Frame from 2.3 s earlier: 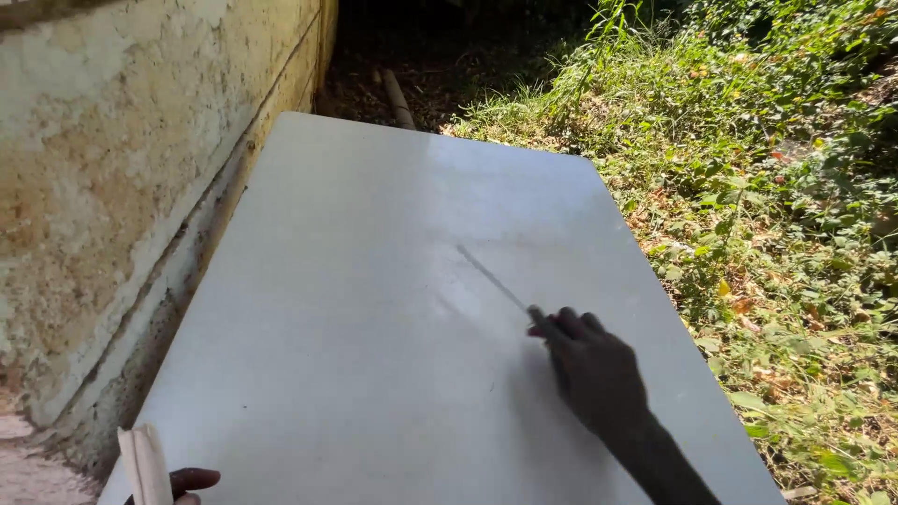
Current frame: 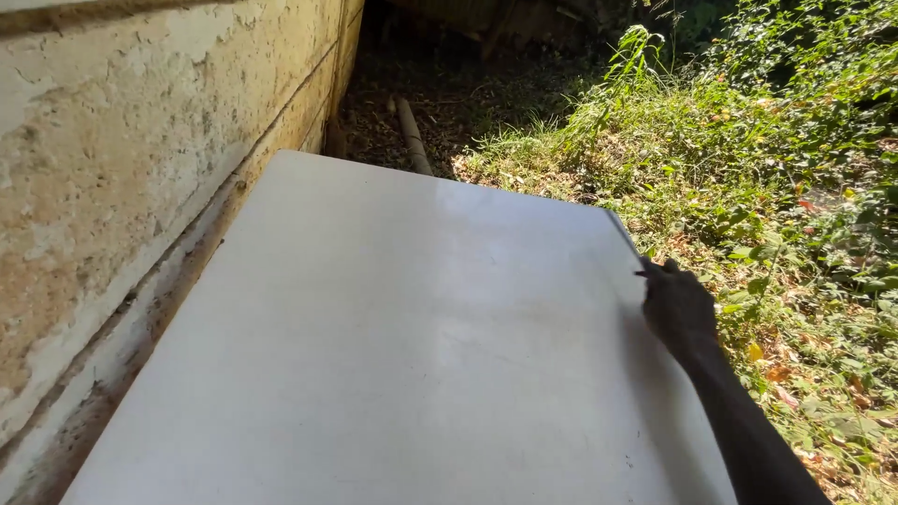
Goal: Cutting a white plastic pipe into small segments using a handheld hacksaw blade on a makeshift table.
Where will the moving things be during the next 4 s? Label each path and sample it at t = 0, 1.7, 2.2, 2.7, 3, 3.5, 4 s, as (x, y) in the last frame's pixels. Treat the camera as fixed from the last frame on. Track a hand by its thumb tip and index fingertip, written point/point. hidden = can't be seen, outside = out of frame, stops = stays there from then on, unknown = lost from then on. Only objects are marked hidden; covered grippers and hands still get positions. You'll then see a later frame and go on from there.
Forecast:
hacksaw blade with red cloth grip: (641, 261) (482, 287) (692, 293) (441, 430) outside outside (381, 495)
right hand: (647, 293)/(637, 270) (505, 301)/(490, 296) (657, 290)/(660, 288) (475, 457)/(443, 425) outside outside outside/(403, 487)

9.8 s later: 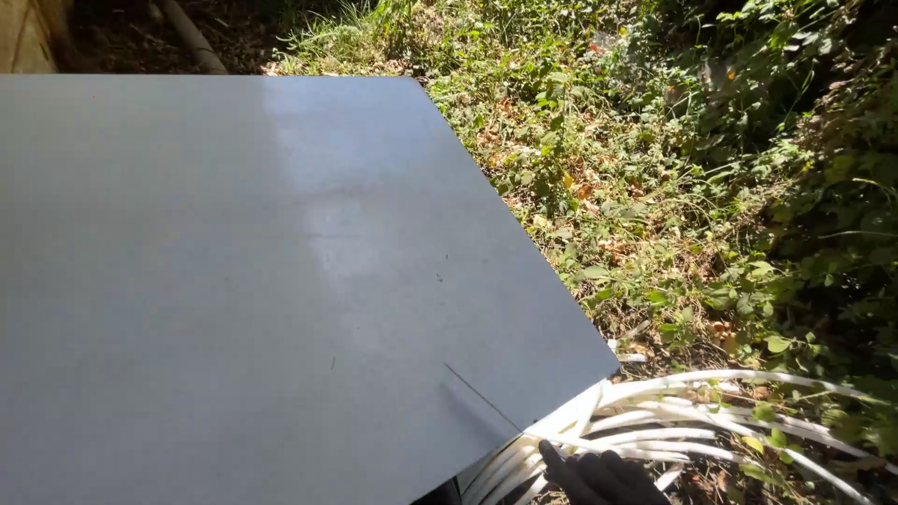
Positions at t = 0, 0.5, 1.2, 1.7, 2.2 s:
hacksaw blade with red cloth grip: (525, 433) (645, 476) outside outside outside
short white pipe pieces: hidden (240, 489) outside (672, 496) outside
right hand: (568, 471)/(552, 436) (648, 498)/(655, 462) outside outside outside

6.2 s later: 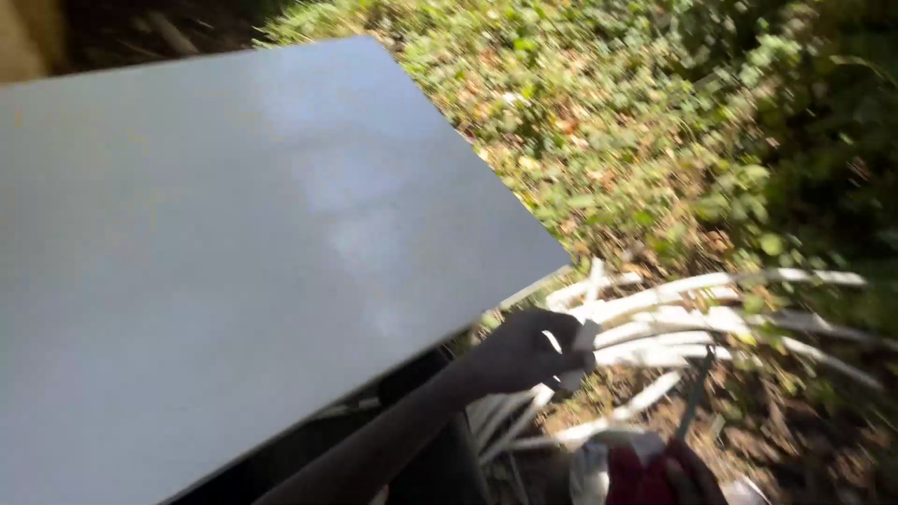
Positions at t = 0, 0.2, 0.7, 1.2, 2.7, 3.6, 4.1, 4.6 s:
hacksaw blade with red cloth grip: hidden outside (735, 494) (663, 425) (582, 260) (556, 209) (487, 238) (211, 272)
short white pipe pieces: (578, 353) (604, 409) (612, 435) hidden hidden hidden hidden hidden
left hand: (590, 354)/(577, 356) (616, 394)/(609, 383) (635, 446)/(627, 424) (651, 459)/(645, 452) (568, 292)/(568, 280) (549, 244)/(537, 258) (481, 278)/(480, 287) (237, 316)/(253, 325)

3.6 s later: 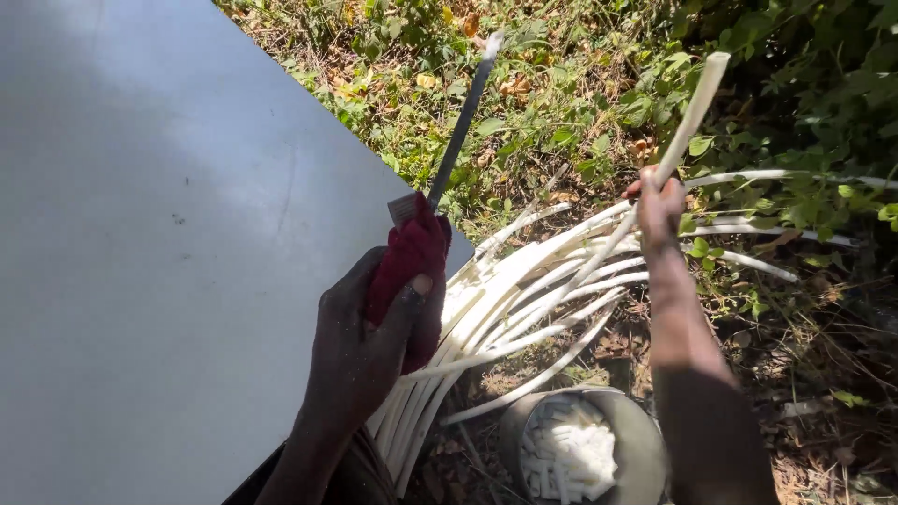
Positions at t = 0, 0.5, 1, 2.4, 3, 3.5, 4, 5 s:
hacksaw blade with red cloth grip: (425, 219) (303, 312) outside outside outside outside outside outside
long curved white pipe: (638, 208) hidden hidden outside outside outside (98, 312) (23, 230)
left hand: (422, 284)/(411, 306) (303, 390)/(315, 392) outside outside outside outside outside outside

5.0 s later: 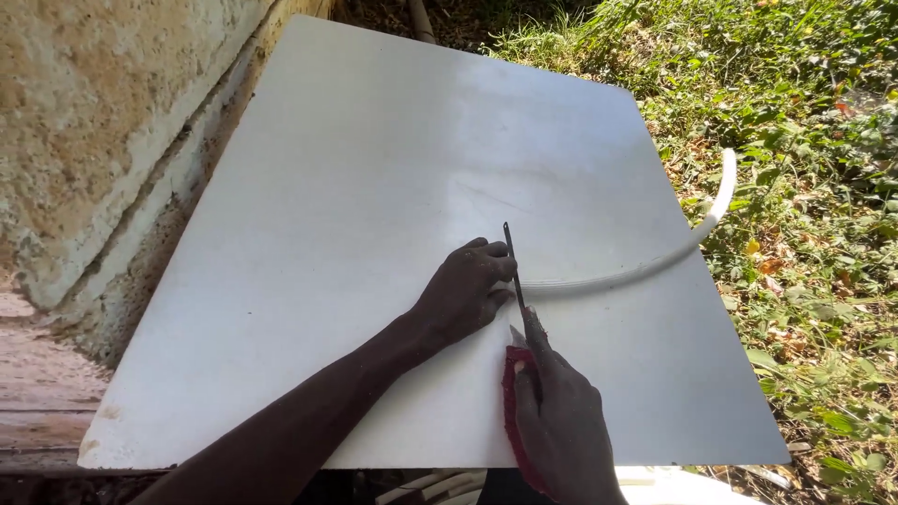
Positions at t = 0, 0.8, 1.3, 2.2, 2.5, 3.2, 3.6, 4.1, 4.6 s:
hacksaw blade with red cloth grip: (526, 334) (513, 330) (514, 322) (567, 314) (581, 332) (474, 313) (468, 303) (458, 281) (450, 265)
long curved white pipe: (638, 271) (622, 257) (621, 254) (621, 254) (657, 256) (631, 264) (621, 264) (608, 262) (615, 260)
left hand: (502, 294)/(491, 294) (487, 283)/(487, 278) (489, 233)/(483, 255) (525, 216)/(542, 215) (530, 288)/(511, 292) (446, 265)/(440, 266) (446, 261)/(437, 276) (444, 261)/(440, 276) (440, 264)/(442, 262)
right hand: (530, 373)/(526, 307) (513, 358)/(520, 314) (519, 351)/(530, 373) (569, 340)/(546, 343) (582, 359)/(585, 382) (476, 339)/(480, 343) (469, 324)/(473, 318) (462, 301)/(466, 306) (454, 286)/(461, 286)

